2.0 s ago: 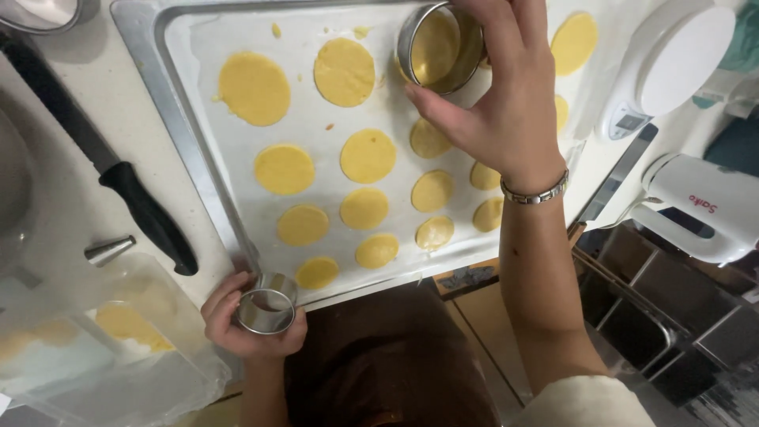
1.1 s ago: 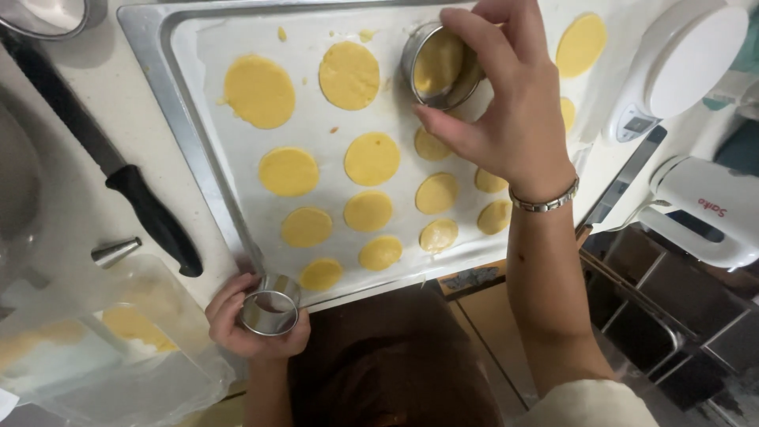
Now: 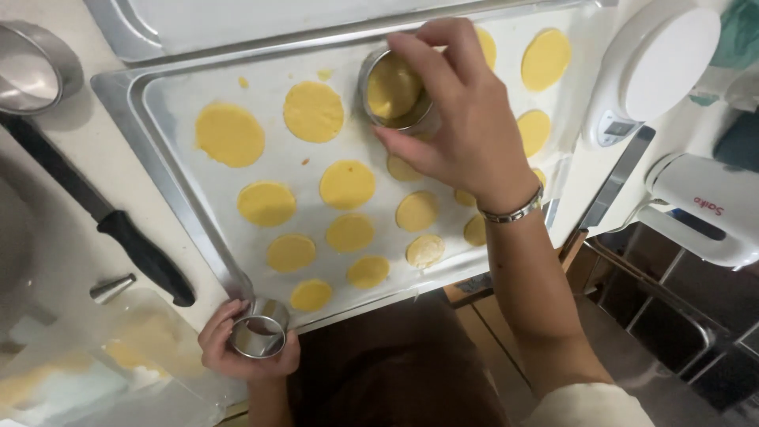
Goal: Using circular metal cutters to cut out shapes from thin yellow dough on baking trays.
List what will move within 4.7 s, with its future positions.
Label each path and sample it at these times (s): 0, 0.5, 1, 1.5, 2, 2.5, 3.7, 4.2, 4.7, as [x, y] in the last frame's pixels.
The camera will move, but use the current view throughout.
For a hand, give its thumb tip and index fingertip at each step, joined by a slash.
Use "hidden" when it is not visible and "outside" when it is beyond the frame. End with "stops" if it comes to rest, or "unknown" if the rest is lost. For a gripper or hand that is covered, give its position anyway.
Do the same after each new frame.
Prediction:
larger round metal cutter: [397, 89] [401, 93] [534, 121] [449, 190] [466, 234] [458, 243] [395, 202] [383, 201] [384, 219]
smaller round metal cutter: [259, 331] [259, 329] [258, 329] [259, 334] [257, 328] [224, 285] [235, 293] stops
left hand: [291, 324]/[226, 324] [289, 324]/[226, 324] [288, 325]/[225, 324] [290, 328]/[226, 330] [289, 316]/[228, 321] [263, 282]/[192, 288] [264, 290]/[196, 290] [268, 291]/[197, 286] [269, 289]/[198, 283]
right hand: [384, 131]/[399, 51] [389, 137]/[405, 51] [504, 163]/[555, 90] [434, 231]/[467, 153] [434, 255]/[470, 202] [432, 265]/[456, 213] [374, 221]/[404, 173] [363, 221]/[393, 166] [369, 240]/[389, 185]

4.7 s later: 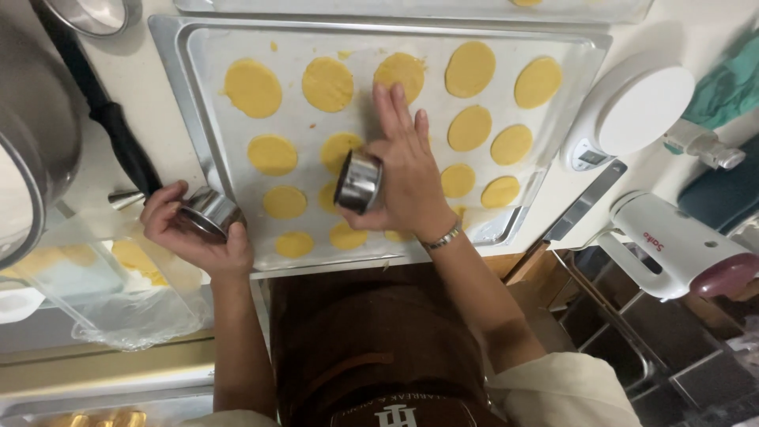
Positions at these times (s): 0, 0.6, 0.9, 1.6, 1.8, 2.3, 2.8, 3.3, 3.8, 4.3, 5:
larger round metal cutter: [359, 181] [509, 83] [489, 67] [483, 64] [485, 72] [481, 70] [486, 72] [484, 77] [582, 101] [550, 97] [550, 95]
left hand: [238, 222]/[174, 203] [235, 221]/[172, 202] [237, 222]/[173, 201] [237, 222]/[173, 203] [237, 222]/[173, 203] [238, 221]/[174, 202] [237, 222]/[172, 204] [238, 225]/[174, 205] [246, 225]/[175, 204] [252, 225]/[180, 204] [254, 226]/[179, 205]
right hand: [342, 198]/[370, 150] [486, 108]/[538, 43] [459, 90]/[516, 34] [460, 93]/[507, 30] [461, 100]/[506, 38] [462, 101]/[503, 39] [461, 101]/[502, 41] [466, 105]/[505, 43] [545, 112]/[612, 71] [515, 114]/[583, 72] [518, 110]/[579, 71]

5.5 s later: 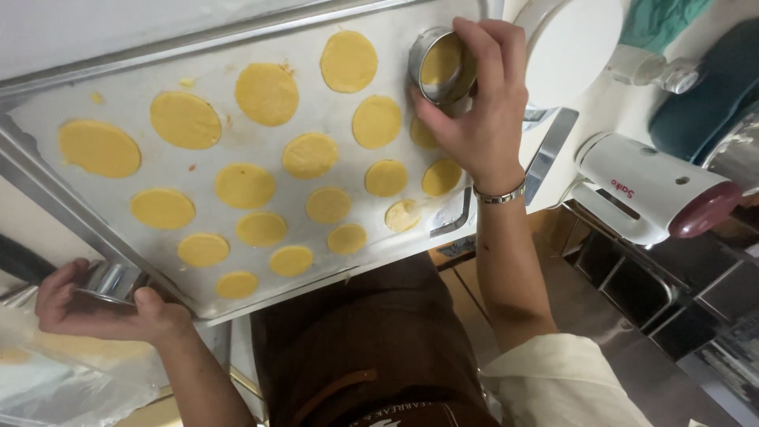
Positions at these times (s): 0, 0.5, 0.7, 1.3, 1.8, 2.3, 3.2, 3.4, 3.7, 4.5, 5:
larger round metal cutter: [442, 66] [433, 130] [432, 125] [431, 133] [430, 131] [434, 133] [375, 132] [384, 132] [383, 133] [303, 169] [311, 169]
right hand: [420, 88]/[459, 28] [414, 145]/[454, 95] [410, 145]/[445, 93] [413, 153]/[440, 103] [410, 149]/[441, 102] [413, 154]/[445, 105] [367, 158]/[383, 104] [373, 158]/[388, 102] [372, 159]/[386, 103] [300, 194]/[298, 137] [309, 196]/[303, 140]

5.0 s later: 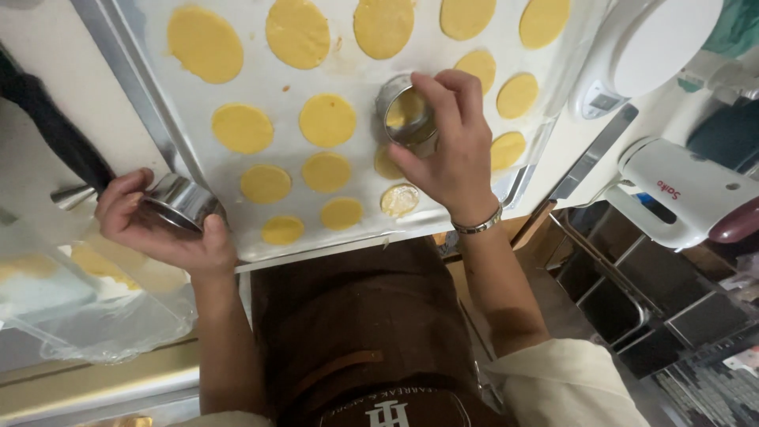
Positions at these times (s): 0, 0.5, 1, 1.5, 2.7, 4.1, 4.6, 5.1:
larger round metal cutter: [407, 111] [397, 108] [375, 135] [322, 140] [328, 135] [222, 148] [177, 227] [170, 224]
smaller round metal cutter: [181, 203] [182, 205] [180, 207] [182, 210] [183, 214] [425, 190] [389, 176] [393, 180]
left hand: [215, 214]/[138, 195] [213, 216]/[139, 197] [214, 214]/[135, 197] [220, 216]/[136, 199] [222, 218]/[140, 200] [253, 165]/[177, 136] [218, 233]/[130, 216] [208, 236]/[123, 215]
right hand: [391, 142]/[415, 76] [387, 140]/[408, 75] [358, 156]/[382, 95] [317, 167]/[317, 103] [320, 166]/[320, 103] [406, 201]/[443, 160] [375, 194]/[403, 150] [378, 197]/[406, 156]

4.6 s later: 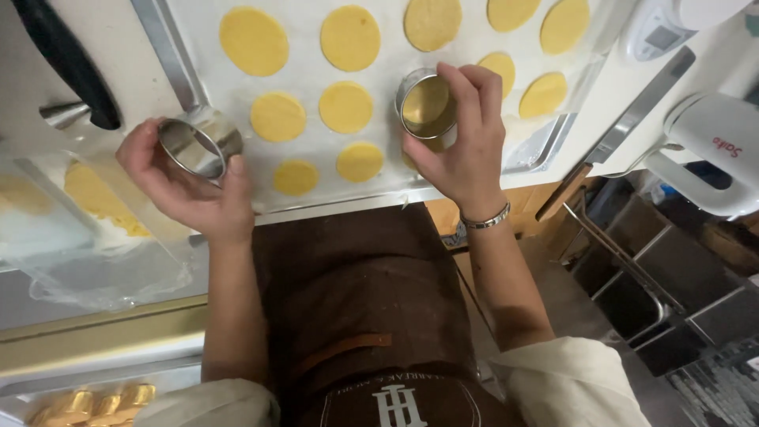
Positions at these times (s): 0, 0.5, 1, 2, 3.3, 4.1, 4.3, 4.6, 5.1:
smaller round metal cutter: [426, 103] [429, 109] [430, 104] [503, 84] [458, 151] [432, 159] [443, 157] [433, 162] [436, 159]
right hand: [407, 127]/[444, 68] [410, 133]/[446, 77] [412, 130]/[446, 69] [481, 105]/[530, 52] [446, 165]/[486, 118] [419, 180]/[445, 134] [424, 177]/[455, 131] [419, 181]/[443, 135] [423, 181]/[447, 134]

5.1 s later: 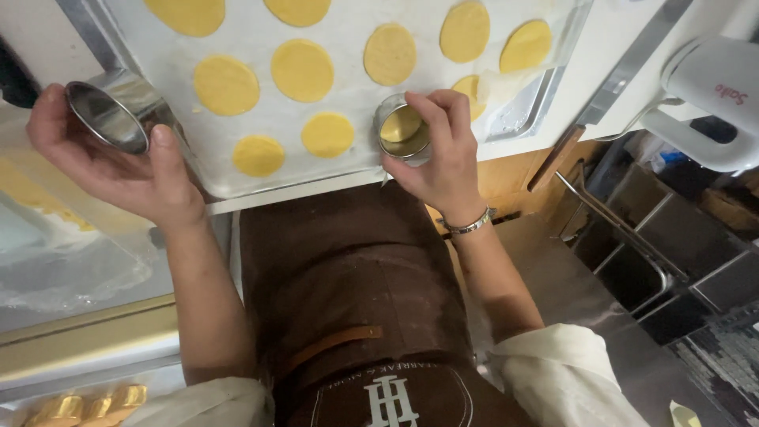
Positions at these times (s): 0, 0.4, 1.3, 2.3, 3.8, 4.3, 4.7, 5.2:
larger round metal cutter: [116, 113] [120, 115] [123, 116] [118, 115] [111, 119] [485, 195] [503, 177] [501, 182]
smaller round metal cutter: [403, 127] [414, 133] [400, 130] [401, 128] [497, 130] [565, 86] [526, 39] [516, 40]
left hand: [168, 135]/[60, 100] [169, 137]/[60, 97] [170, 136]/[60, 99] [168, 132]/[55, 98] [169, 139]/[39, 103] [491, 219]/[486, 164] [504, 198]/[509, 139] [501, 200]/[506, 144]
right hand: [392, 154]/[411, 97] [395, 152]/[421, 99] [383, 150]/[405, 95] [384, 149]/[412, 98] [469, 153]/[510, 100] [555, 111]/[571, 56] [499, 70]/[559, 6] [482, 72]/[539, 6]

